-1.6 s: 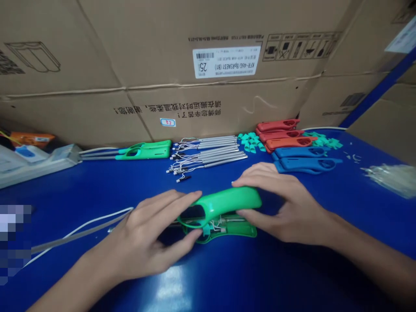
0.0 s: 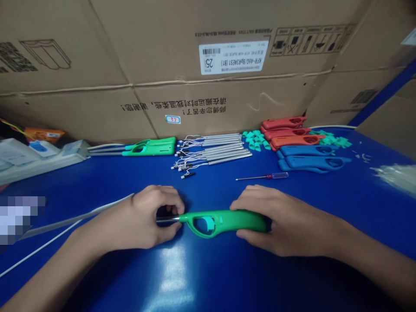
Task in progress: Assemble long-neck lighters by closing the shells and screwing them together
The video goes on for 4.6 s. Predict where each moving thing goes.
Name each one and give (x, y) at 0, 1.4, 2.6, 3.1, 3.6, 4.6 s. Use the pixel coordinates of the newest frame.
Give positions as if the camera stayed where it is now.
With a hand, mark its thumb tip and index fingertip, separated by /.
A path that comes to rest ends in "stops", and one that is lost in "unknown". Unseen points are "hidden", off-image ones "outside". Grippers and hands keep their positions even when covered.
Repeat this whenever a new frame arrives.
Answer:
green lighter cover shell: (223, 221) (220, 222) (219, 211) (224, 211) (231, 225) (227, 220)
green lighter body with metal neck: (221, 228) (219, 229) (219, 218) (223, 218) (230, 229) (224, 225)
left hand: (175, 222)/(183, 219) (180, 220)/(183, 217) (203, 218)/(207, 218) (205, 217)/(210, 210) (212, 224)/(222, 215) (203, 194)/(208, 194)
right hand: (244, 231)/(235, 225) (242, 232)/(231, 226) (231, 224)/(228, 219) (232, 225)/(222, 212) (237, 255)/(212, 215) (221, 250)/(210, 198)

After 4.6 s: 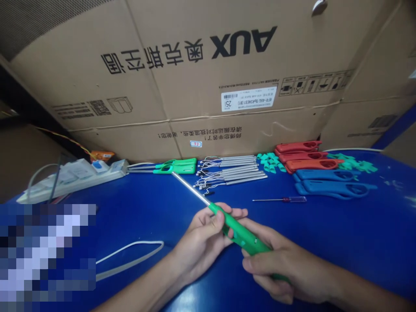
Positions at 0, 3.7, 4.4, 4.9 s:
green lighter cover shell: (247, 238) (252, 245) (236, 212) (230, 207)
green lighter body with metal neck: (245, 243) (250, 249) (235, 216) (230, 210)
left hand: (226, 212)/(230, 212) (243, 236)/(243, 226) (220, 198)/(216, 201) (217, 194)/(218, 195)
right hand: (243, 268)/(229, 217) (262, 265)/(236, 230) (256, 234)/(246, 201) (256, 215)/(244, 210)

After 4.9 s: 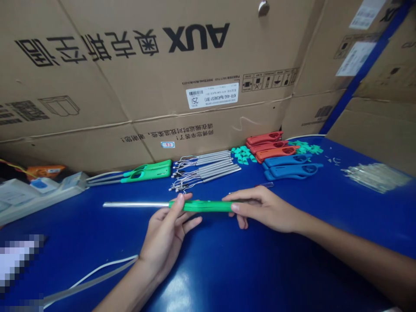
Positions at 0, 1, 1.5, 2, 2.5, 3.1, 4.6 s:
green lighter cover shell: (205, 205) (206, 209) (209, 211) (205, 221) (202, 227) (207, 216) (218, 230)
green lighter body with metal neck: (205, 209) (206, 211) (207, 214) (204, 224) (201, 229) (205, 221) (217, 232)
left hand: (190, 195)/(192, 196) (190, 198)/(186, 199) (191, 198)/(188, 202) (193, 203)/(191, 203) (194, 205)/(192, 206) (193, 204)/(192, 196) (208, 229)/(208, 225)
right hand: (229, 208)/(220, 205) (226, 207)/(218, 214) (228, 211)/(224, 222) (228, 233)/(220, 237) (223, 244)/(219, 249) (230, 230)/(224, 231) (227, 238)/(227, 241)

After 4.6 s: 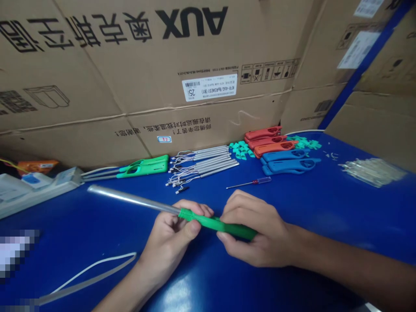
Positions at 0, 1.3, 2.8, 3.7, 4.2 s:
green lighter cover shell: (214, 224) (243, 229) (238, 230) (239, 225) (241, 226)
green lighter body with metal neck: (213, 226) (241, 233) (235, 236) (238, 227) (239, 229)
small teal neck collar: hidden hidden (219, 207) (214, 234) (193, 212)
left hand: (204, 223)/(204, 219) (220, 236)/(226, 232) (215, 234)/(222, 217) (215, 240)/(223, 225) (193, 219)/(199, 211)
right hand: (223, 232)/(223, 235) (230, 199)/(230, 195) (223, 209)/(211, 205) (222, 230)/(208, 207) (225, 242)/(218, 214)

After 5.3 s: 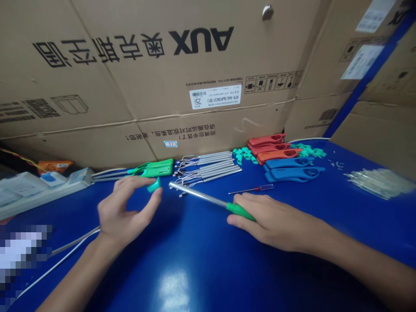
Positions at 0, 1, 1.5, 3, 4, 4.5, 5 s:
green lighter cover shell: (246, 213) (245, 222) (240, 226) (305, 238) (237, 210) (230, 218) (231, 224)
green lighter body with metal neck: (242, 213) (243, 221) (238, 226) (301, 240) (235, 213) (228, 222) (229, 227)
small teal neck collar: (154, 185) (172, 196) (182, 211) (208, 241) (187, 212) (201, 222) (204, 229)
left hand: (158, 189)/(154, 185) (174, 202)/(175, 192) (184, 214)/(189, 207) (210, 249)/(209, 244) (189, 216)/(190, 216) (200, 226)/(204, 225) (201, 232)/(209, 233)
right hand: (229, 216)/(238, 220) (238, 221)/(251, 235) (236, 225)/(245, 235) (234, 245)/(240, 249) (229, 221)/(225, 204) (224, 229)/(220, 208) (224, 235)/(221, 213)

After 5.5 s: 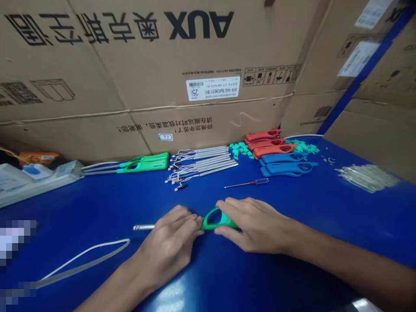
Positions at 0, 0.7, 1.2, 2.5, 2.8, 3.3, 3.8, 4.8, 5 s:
green lighter cover shell: (228, 220) (224, 212) (224, 224) (214, 208) (213, 205) (211, 209) (207, 214) (203, 215) (204, 217)
green lighter body with metal neck: (226, 223) (222, 215) (222, 228) (213, 211) (212, 208) (210, 212) (206, 217) (203, 218) (204, 220)
small teal neck collar: (201, 224) (197, 216) hidden (194, 211) hidden hidden hidden hidden hidden
left hand: (199, 227)/(208, 231) (194, 217)/(190, 226) (186, 241)/(193, 242) (196, 214)/(200, 208) (191, 212)/(199, 202) (194, 214)/(201, 212) (198, 223)/(205, 205) (202, 230)/(205, 208) (198, 230)/(201, 216)
right hand: (217, 230)/(216, 210) (217, 225)/(217, 202) (215, 237)/(216, 210) (218, 216)/(215, 207) (220, 212)/(216, 207) (219, 215)/(215, 209) (221, 220)/(219, 221) (224, 218)/(222, 215) (224, 225)/(223, 219)

